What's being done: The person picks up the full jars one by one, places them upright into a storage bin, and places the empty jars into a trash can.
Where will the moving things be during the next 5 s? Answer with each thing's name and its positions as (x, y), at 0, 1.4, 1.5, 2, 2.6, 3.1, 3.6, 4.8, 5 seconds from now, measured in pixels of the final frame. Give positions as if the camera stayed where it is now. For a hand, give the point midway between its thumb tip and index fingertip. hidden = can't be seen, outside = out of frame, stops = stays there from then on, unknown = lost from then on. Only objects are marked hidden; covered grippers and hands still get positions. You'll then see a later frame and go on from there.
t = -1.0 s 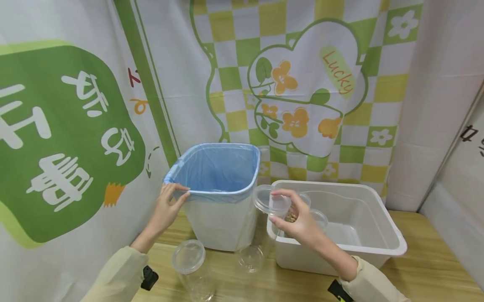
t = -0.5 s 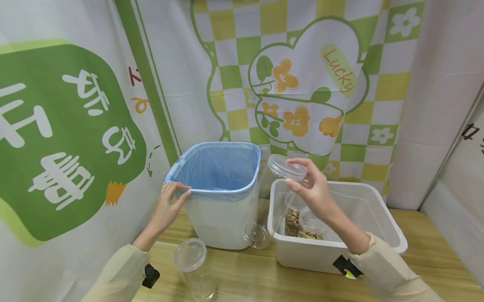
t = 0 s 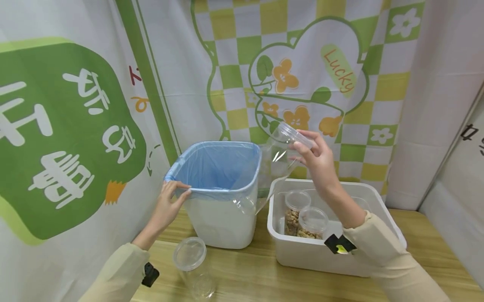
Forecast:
empty clear plastic jar with lid: (268, 170) (237, 171) (235, 173) hidden hidden hidden hidden hidden hidden
right hand: (288, 138) (235, 152) (233, 154) (231, 160) (226, 186) (216, 210) (206, 231) (192, 251) (190, 253)

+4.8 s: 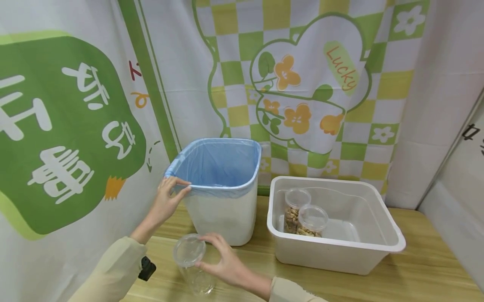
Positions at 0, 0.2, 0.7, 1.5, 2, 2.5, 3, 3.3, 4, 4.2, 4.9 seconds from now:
empty clear plastic jar with lid: (195, 266) (195, 266) (195, 265) (198, 268) (205, 264) (211, 255) (219, 240) (226, 226) (236, 203) (240, 194) (252, 161)
right hand: (192, 248) (190, 250) (187, 253) (192, 253) (201, 247) (211, 237) (220, 220) (228, 207) (250, 177) (259, 169) (282, 141)

